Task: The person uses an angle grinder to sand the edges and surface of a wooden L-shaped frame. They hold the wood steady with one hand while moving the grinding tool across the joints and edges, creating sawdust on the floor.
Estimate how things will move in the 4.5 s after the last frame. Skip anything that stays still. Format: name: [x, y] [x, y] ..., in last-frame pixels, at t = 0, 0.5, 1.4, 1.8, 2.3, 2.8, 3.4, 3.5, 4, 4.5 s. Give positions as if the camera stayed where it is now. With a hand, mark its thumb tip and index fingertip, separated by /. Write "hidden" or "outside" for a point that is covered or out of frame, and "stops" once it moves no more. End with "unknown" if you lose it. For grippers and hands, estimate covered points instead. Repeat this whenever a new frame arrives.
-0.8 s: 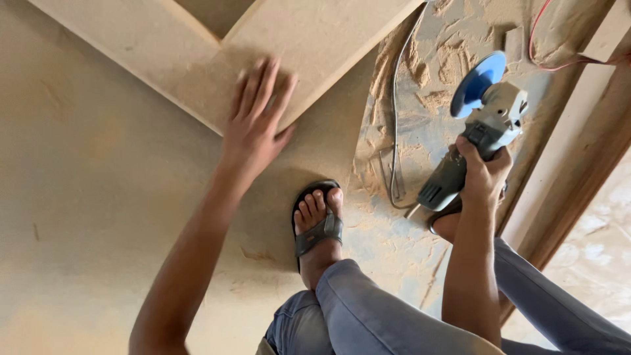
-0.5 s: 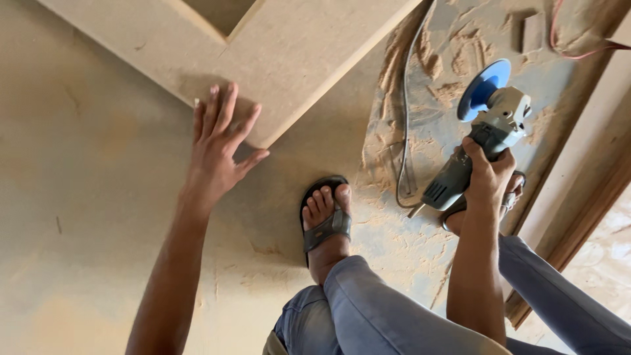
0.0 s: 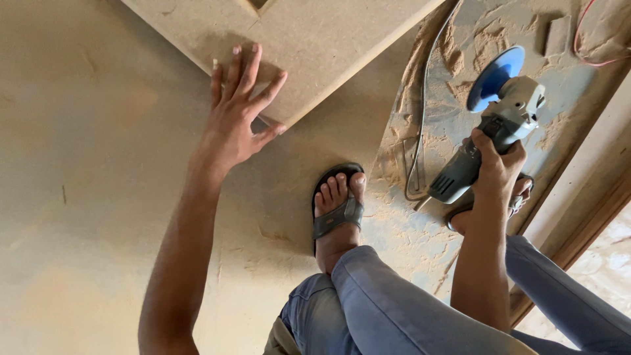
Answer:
angle grinder with blue disc: [498, 128] [493, 128] [465, 148] [463, 148] [517, 136] [416, 119] [594, 27] [541, 49] [577, 10] [523, 85]
left hand: [285, 130]/[285, 72] [294, 125]/[288, 64] [415, 26]/outside [432, 12]/outside outside outside outside outside outside outside
right hand: [477, 132]/[488, 123] [472, 133]/[481, 124] [450, 150]/[454, 149] [450, 151]/[453, 149] [507, 138]/[502, 129] [413, 127]/[439, 92] [551, 48]/[596, 20] [513, 72]/[555, 39] [544, 34]/[579, 3] [512, 92]/[520, 84]

